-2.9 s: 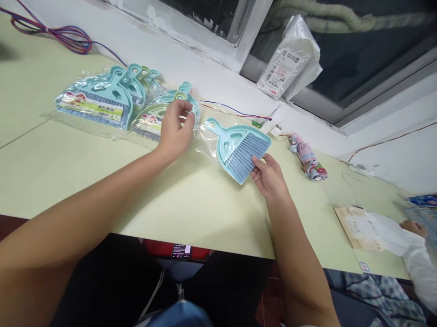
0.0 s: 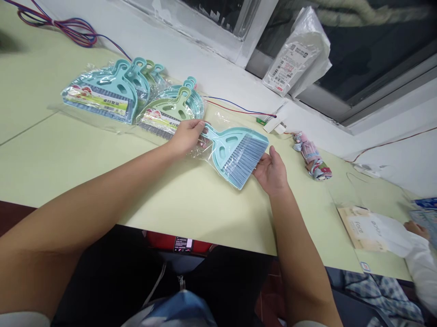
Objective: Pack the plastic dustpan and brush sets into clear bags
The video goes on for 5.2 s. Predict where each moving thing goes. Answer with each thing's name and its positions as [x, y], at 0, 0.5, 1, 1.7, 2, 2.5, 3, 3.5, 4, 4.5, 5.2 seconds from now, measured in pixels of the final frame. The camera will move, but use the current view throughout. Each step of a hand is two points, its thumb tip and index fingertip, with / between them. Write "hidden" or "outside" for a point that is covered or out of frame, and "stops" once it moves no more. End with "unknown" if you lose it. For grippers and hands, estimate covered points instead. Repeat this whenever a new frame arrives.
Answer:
light blue dustpan and brush set: [236, 153] [237, 154] [237, 163] [236, 165] [236, 161] [236, 164] [235, 161] [229, 152] [228, 153] [229, 151] [227, 147]
clear plastic bag: [226, 150] [230, 152] [231, 160] [231, 162] [232, 160] [233, 162] [233, 161] [228, 154] [228, 156] [229, 155] [227, 150]
left hand: [205, 122]/[208, 128] [206, 124]/[207, 131] [210, 130]/[210, 136] [209, 130]/[211, 136] [209, 127]/[210, 133] [209, 128]/[212, 134] [206, 125]/[211, 130] [202, 118]/[206, 123] [202, 117]/[206, 122] [203, 115]/[205, 120] [201, 109]/[203, 116]
right hand: [272, 145]/[252, 152] [264, 154]/[259, 153] [267, 152]/[266, 147] [249, 161]/[249, 157] [252, 162]/[252, 159] [259, 155]/[260, 157] [261, 156]/[258, 156] [247, 170]/[246, 171] [246, 174]/[244, 174] [254, 167]/[252, 168] [240, 168]/[248, 152]

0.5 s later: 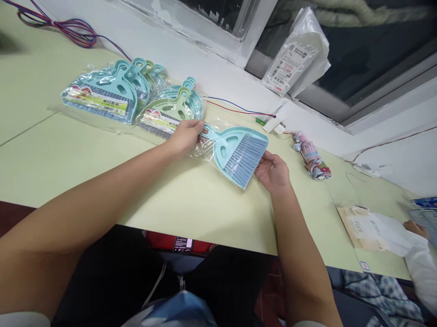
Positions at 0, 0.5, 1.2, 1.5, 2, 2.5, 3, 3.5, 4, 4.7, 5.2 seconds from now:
light blue dustpan and brush set: [237, 153] [236, 163] [235, 165] [235, 161] [236, 164] [234, 161] [229, 152] [228, 153] [229, 151] stops
clear plastic bag: [229, 152] [230, 160] [231, 162] [231, 160] [232, 162] [232, 161] [228, 154] [228, 156] [229, 155] stops
left hand: [205, 125]/[207, 131] [209, 131]/[209, 136] [208, 130]/[210, 136] [208, 128]/[210, 133] [208, 128]/[212, 134] [206, 125]/[211, 131] [201, 119]/[205, 123] [202, 117]/[205, 122] [202, 115]/[204, 120] [200, 109]/[203, 116] [198, 112]/[203, 119]
right hand: [264, 154]/[259, 153] [267, 151]/[266, 146] [248, 161]/[249, 157] [252, 162]/[252, 159] [258, 155]/[260, 156] [260, 156]/[257, 156] [246, 169]/[245, 171] [245, 174]/[244, 174] [254, 167]/[252, 168] [240, 168]/[248, 152] [255, 149]/[251, 157]

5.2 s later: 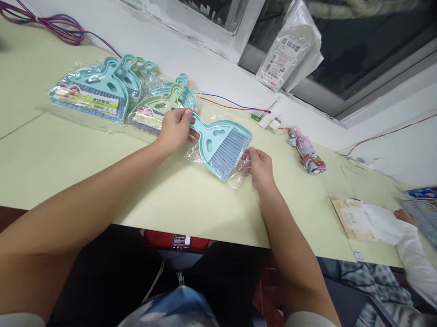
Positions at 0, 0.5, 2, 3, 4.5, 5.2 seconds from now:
light blue dustpan and brush set: [222, 145] [222, 148] [220, 140] [213, 138] stops
clear plastic bag: [222, 149] [222, 151] [221, 144] [215, 142] stops
green and white label card: [248, 154] [248, 154] [248, 154] [252, 159] [254, 161] [254, 154]
left hand: [191, 109]/[196, 116] [192, 113]/[198, 119] [189, 108]/[194, 116] [185, 97]/[188, 108] [185, 102]/[189, 112] [184, 101]/[188, 110]
right hand: [250, 145]/[246, 153] [253, 145]/[250, 151] [251, 143]/[244, 155] [248, 167]/[261, 169] [261, 169]/[263, 169] [263, 161]/[261, 161]

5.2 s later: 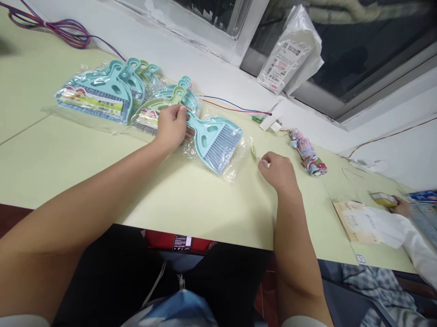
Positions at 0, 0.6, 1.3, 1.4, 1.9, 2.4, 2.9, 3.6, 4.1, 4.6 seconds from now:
green and white label card: [256, 155] [269, 146] [250, 140] [246, 140] [248, 147] [250, 146] [252, 147] [239, 157] stops
left hand: [187, 103]/[191, 112] [191, 117]/[194, 123] [189, 118]/[192, 126] [189, 118]/[192, 126] [190, 119]/[193, 126] [190, 119]/[192, 125] [189, 119]/[192, 125] [186, 115]/[191, 121] stops
right hand: [264, 162]/[262, 162] [291, 145]/[288, 137] [255, 154]/[245, 141] [251, 155]/[240, 142] [260, 155]/[250, 142] [248, 152]/[254, 140] [250, 151]/[253, 141] [243, 154]/[249, 152] [243, 155]/[253, 150] [244, 154]/[252, 149]

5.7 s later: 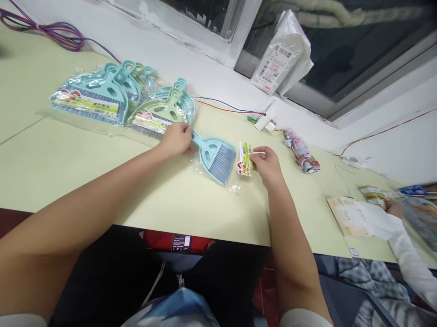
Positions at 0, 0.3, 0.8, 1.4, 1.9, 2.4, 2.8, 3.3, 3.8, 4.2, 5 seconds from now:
light blue dustpan and brush set: [215, 157] [218, 160] [223, 162] [219, 173] [215, 167] [216, 167] [215, 167] [215, 167] [213, 167] [213, 167] [208, 168]
clear plastic bag: [217, 162] [221, 165] [226, 167] [223, 175] [219, 170] [219, 170] [219, 170] [218, 170] [218, 170] [217, 170] [213, 171]
green and white label card: [244, 159] [241, 163] [243, 168] [243, 169] [242, 169] [240, 171] [244, 169] [242, 168] [243, 170] [242, 168] [238, 169]
left hand: [194, 129]/[193, 135] [218, 147]/[212, 150] [228, 168]/[221, 171] [229, 160]/[224, 166] [232, 183]/[242, 183] [232, 179]/[236, 182] [233, 179]/[238, 181] [232, 179]/[234, 179] [231, 176]/[236, 175] [231, 178]/[236, 176] [226, 182]/[232, 179]
right hand: [250, 156]/[254, 151] [245, 159]/[250, 154] [244, 162]/[246, 156] [243, 163]/[244, 156] [243, 162]/[243, 156] [242, 167]/[241, 159] [243, 162]/[243, 156] [241, 161]/[242, 156] [243, 162]/[244, 156] [243, 161]/[244, 156] [241, 165]/[241, 158]

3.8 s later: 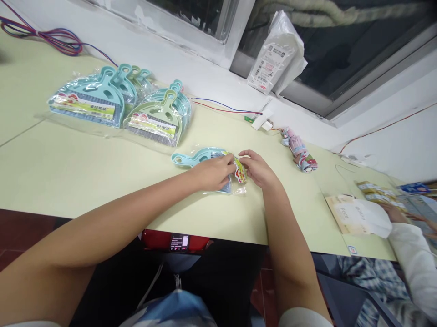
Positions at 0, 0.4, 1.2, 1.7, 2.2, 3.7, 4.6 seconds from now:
green and white label card: [238, 170] [238, 167] [234, 168] [236, 168] [237, 176] [224, 171] [218, 167]
left hand: [226, 176]/[232, 174] [226, 177]/[232, 175] [222, 181]/[228, 178] [222, 177]/[229, 174] [218, 170]/[224, 172] [223, 178]/[225, 180] [225, 179]/[229, 180]
right hand: [239, 161]/[240, 155] [238, 161]/[240, 155] [236, 164]/[236, 157] [236, 164]/[238, 155] [235, 170]/[232, 168] [229, 170]/[225, 166] [226, 172]/[223, 168]

